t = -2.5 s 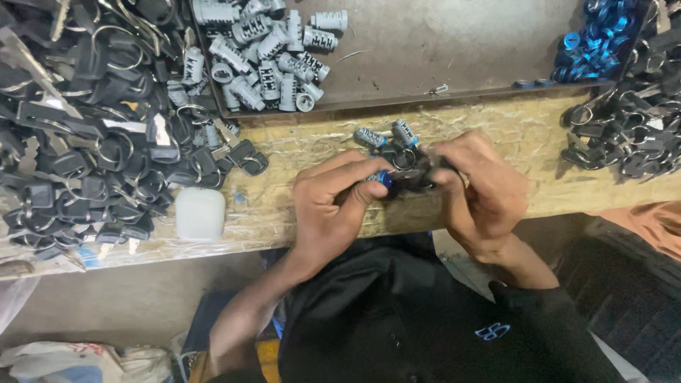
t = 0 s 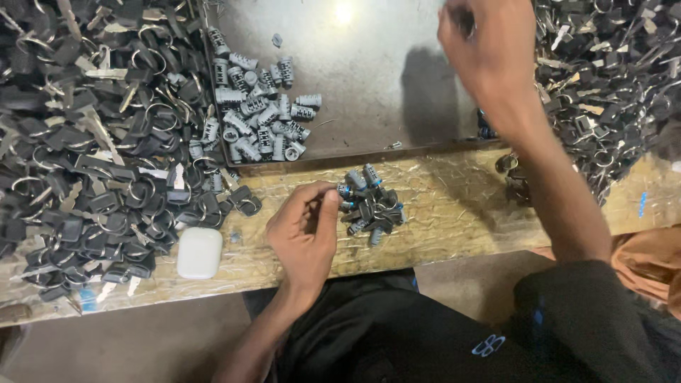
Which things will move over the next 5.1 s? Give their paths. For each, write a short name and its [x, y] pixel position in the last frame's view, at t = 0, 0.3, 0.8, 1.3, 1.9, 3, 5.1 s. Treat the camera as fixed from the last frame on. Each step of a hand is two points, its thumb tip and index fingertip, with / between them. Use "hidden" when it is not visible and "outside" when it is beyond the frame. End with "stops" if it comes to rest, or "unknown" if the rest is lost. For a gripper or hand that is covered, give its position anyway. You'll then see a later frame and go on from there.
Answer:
left hand: [335, 194]/[333, 184] [375, 237]/[378, 218] [339, 214]/[334, 213] [332, 208]/[330, 207] [326, 204]/[323, 205] [373, 240]/[375, 241] [321, 214]/[321, 214]

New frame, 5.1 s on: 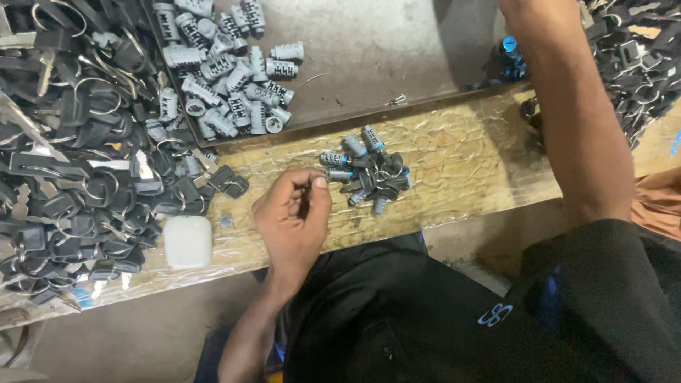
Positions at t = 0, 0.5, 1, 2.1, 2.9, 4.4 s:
grey lock cylinder: hidden hidden hidden hidden [290, 12] [386, 200]
left hand: [320, 180]/[320, 180] [322, 184]/[323, 184] [325, 185]/[327, 188] [338, 204]/[343, 198] [325, 182]/[325, 186] [374, 197]/[370, 197]

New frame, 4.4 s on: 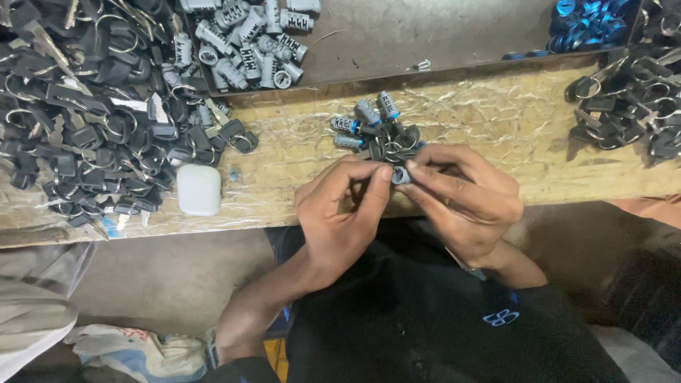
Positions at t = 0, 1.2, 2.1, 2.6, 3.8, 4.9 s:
bunch of black keys with lock cylinders: [387, 138] [387, 138] [387, 138] [387, 138] [375, 146] [374, 134]
grey lock cylinder: [399, 176] [336, 157] [397, 206] [391, 222] [350, 178] [368, 151]
blue metal cap: hidden hidden [406, 205] [395, 220] [355, 178] [375, 153]
left hand: [386, 170]/[383, 171] [337, 163]/[331, 151] [396, 206]/[389, 200] [402, 228]/[409, 220] [345, 177]/[348, 155] [353, 148]/[356, 138]

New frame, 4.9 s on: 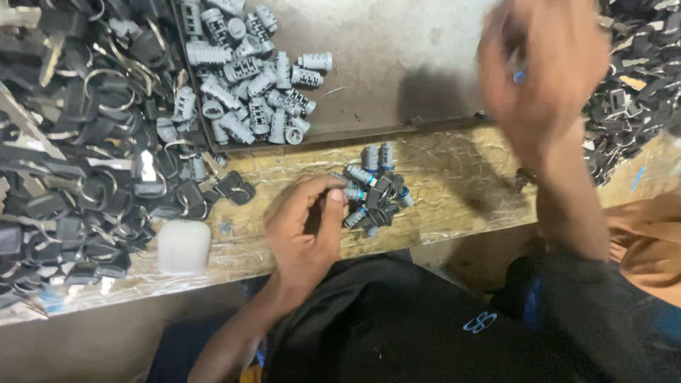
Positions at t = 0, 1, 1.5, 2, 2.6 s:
left hand: [339, 191]/[343, 181] [343, 198]/[342, 201] [375, 214]/[381, 219] [385, 227]/[385, 231] [384, 225]/[386, 229]
right hand: [454, 91]/[462, 87] outside [406, 226]/[400, 225] [403, 223]/[398, 217] [402, 222]/[395, 216]

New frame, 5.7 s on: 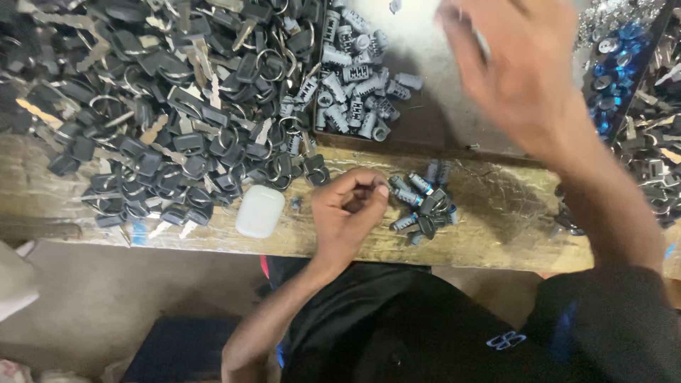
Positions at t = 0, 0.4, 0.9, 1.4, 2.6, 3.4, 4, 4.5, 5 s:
grey lock cylinder: hidden hidden hidden hidden [430, 234] [424, 232] [375, 220] [389, 213] [379, 204]
left hand: [386, 191]/[387, 188] [402, 225]/[413, 228] [397, 234]/[403, 231] [405, 219]/[408, 212] [419, 228]/[419, 234] [434, 243]/[428, 224] [369, 218]/[373, 207] [384, 214]/[385, 203] [375, 202]/[378, 193]
right hand: [447, 69]/[452, 75] [421, 228]/[435, 228] [415, 236]/[433, 234] [427, 184]/[416, 169] [437, 233]/[430, 218] [429, 235]/[421, 217] [553, 141]/[566, 136] [556, 137]/[567, 122] [529, 90]/[529, 77]

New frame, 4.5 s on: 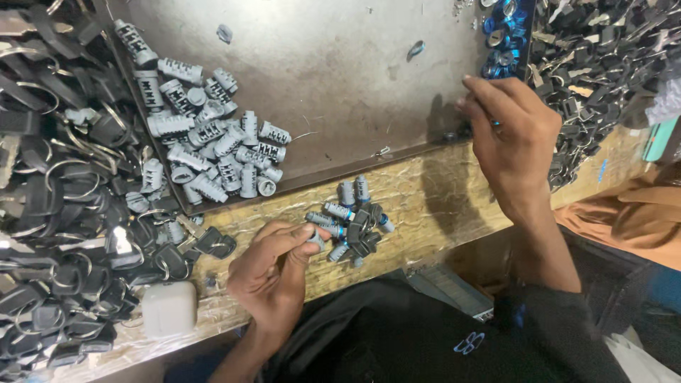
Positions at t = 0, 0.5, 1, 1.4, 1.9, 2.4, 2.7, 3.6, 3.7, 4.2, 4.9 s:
bunch of black keys with lock cylinders: [360, 227] [360, 227] [360, 227] [360, 227] [360, 227] [360, 227] [360, 227] [352, 230] [353, 228] [354, 213] [351, 212]
grey lock cylinder: [316, 238] [307, 229] [307, 231] [299, 219] [367, 267] [361, 287] [309, 265] [326, 246] [329, 243] [309, 222] [320, 223]
blue metal cap: [416, 49] [413, 50] [418, 58] [410, 67] [372, 262] [362, 283] [311, 263] [331, 243] [333, 241] hidden hidden
left hand: [313, 239]/[308, 230] [302, 226]/[301, 218] [300, 228]/[301, 218] [291, 212]/[290, 203] [358, 267]/[358, 261] [363, 278]/[369, 266] [312, 266]/[312, 253] [325, 240]/[325, 228] [326, 240]/[327, 226] [327, 227]/[333, 205] [308, 213]/[305, 204]
right hand: [461, 100]/[466, 83] [422, 56]/[416, 43] [429, 67]/[431, 46] [427, 76]/[419, 63] [375, 265]/[379, 256] [359, 292]/[365, 284] [370, 252]/[352, 241] [356, 220]/[355, 222] [356, 216]/[353, 220] [415, 111]/[406, 104] [474, 50]/[466, 56]

